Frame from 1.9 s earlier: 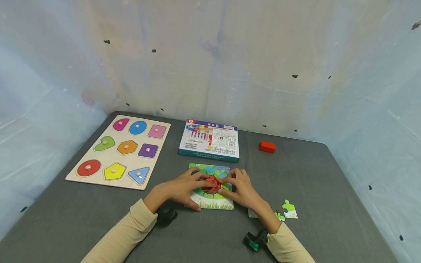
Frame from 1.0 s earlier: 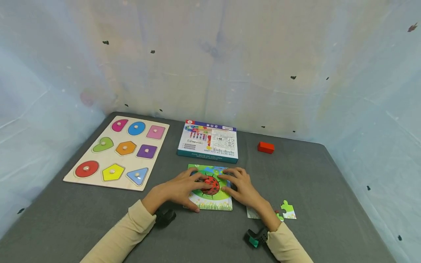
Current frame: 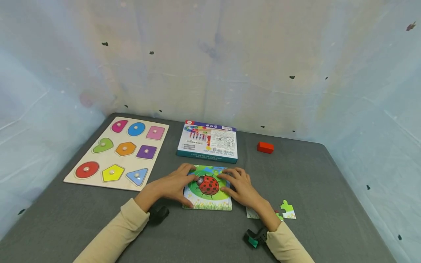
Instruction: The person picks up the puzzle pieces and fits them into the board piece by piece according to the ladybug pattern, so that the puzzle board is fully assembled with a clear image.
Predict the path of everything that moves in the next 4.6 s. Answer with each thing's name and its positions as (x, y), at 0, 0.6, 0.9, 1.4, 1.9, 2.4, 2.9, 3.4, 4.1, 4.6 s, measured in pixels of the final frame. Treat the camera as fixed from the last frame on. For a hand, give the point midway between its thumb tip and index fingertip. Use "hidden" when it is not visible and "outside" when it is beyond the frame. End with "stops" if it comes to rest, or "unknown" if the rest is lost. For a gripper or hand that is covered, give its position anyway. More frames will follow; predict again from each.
white and dark green corner puzzle piece: (251, 213) (251, 213) (251, 213) (251, 213) (252, 209) (242, 199) (215, 193) (201, 195) (195, 197) (193, 199)
right hand: (217, 184) (221, 181) (235, 186) (246, 206) (249, 210) (240, 200) (212, 194) (197, 194) (193, 195) (194, 193)

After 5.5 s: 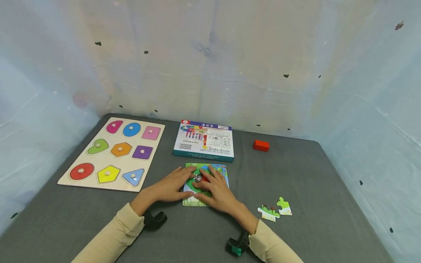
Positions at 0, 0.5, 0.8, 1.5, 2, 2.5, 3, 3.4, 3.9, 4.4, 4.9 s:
green and white edge puzzle piece with ladybug legs: (268, 214) (268, 214) (268, 214) (268, 214) (268, 214) (268, 214) (268, 214) (268, 214) (270, 213) (260, 205) (230, 191)
right hand: (191, 192) (190, 194) (191, 193) (191, 191) (194, 192) (221, 187) (252, 196) (265, 207) (263, 212) (254, 206) (225, 193)

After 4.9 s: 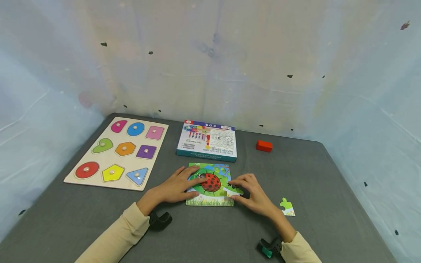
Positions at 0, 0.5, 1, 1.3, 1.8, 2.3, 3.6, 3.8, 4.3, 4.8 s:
green and white edge puzzle piece with ladybug legs: (233, 191) (213, 194) (210, 196) (210, 196) (209, 197) stops
right hand: (228, 193) (207, 195) (204, 197) (205, 198) (206, 189) (209, 181) (238, 182) (259, 189) (283, 204) (281, 205)

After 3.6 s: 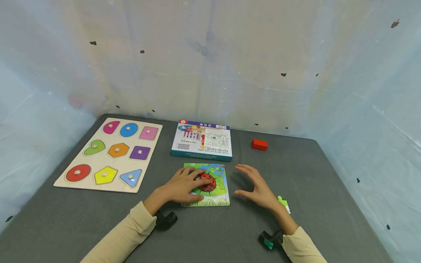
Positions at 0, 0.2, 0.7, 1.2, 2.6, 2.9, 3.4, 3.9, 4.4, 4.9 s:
lime green and white corner puzzle piece: (284, 205) (284, 205) (284, 205) (282, 204) (250, 191) (233, 188) (222, 192) (222, 194) (222, 194) (222, 199)
right hand: (234, 182) (255, 188) (278, 202) (277, 203) (245, 192) (227, 189) (217, 194) (215, 196) (213, 194) (217, 182)

